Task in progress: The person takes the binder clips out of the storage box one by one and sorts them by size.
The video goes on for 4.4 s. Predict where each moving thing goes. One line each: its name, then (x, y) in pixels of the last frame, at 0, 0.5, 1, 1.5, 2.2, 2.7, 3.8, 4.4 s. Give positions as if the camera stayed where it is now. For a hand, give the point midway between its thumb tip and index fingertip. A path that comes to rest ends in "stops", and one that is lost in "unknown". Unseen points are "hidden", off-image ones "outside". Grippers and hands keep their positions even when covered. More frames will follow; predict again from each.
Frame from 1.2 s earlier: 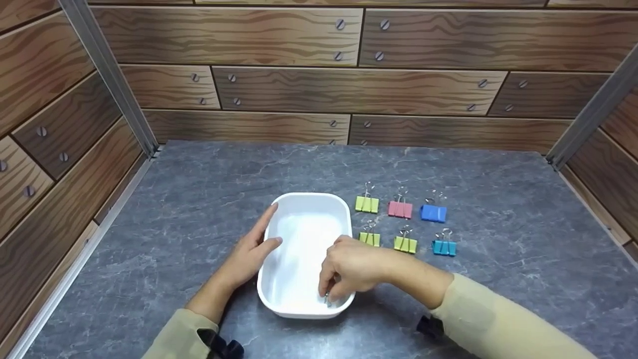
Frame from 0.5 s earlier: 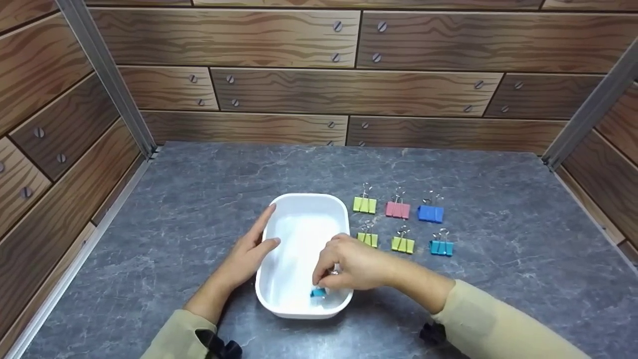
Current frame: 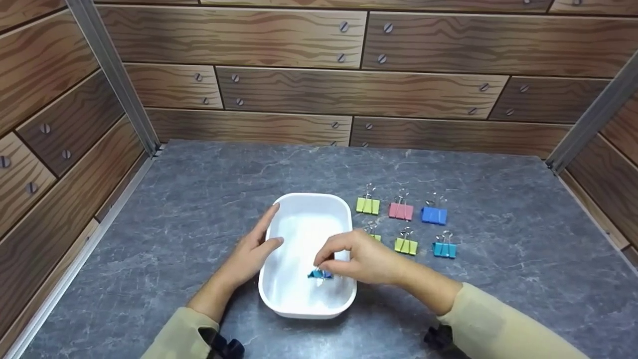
small teal binder clip: (317, 273) (342, 250) (382, 242) (402, 258) (407, 273) stops
right hand: (327, 270) (352, 245) (390, 241) (407, 253) (411, 267) (411, 266) (414, 264) (387, 244)

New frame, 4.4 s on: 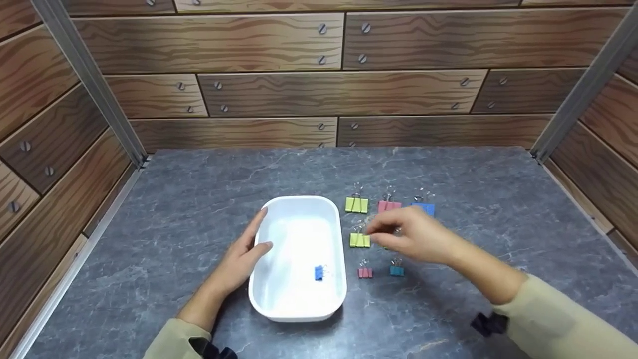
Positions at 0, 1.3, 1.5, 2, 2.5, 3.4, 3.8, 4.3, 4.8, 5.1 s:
small blue binder clip: (319, 272) (319, 272) (319, 272) (319, 272) (319, 273) (318, 272) (312, 260) (327, 239) (370, 238) (393, 247)
right hand: (375, 243) (328, 271) (329, 273) (330, 277) (331, 278) (327, 272) (322, 260) (339, 239) (377, 235) (400, 242)

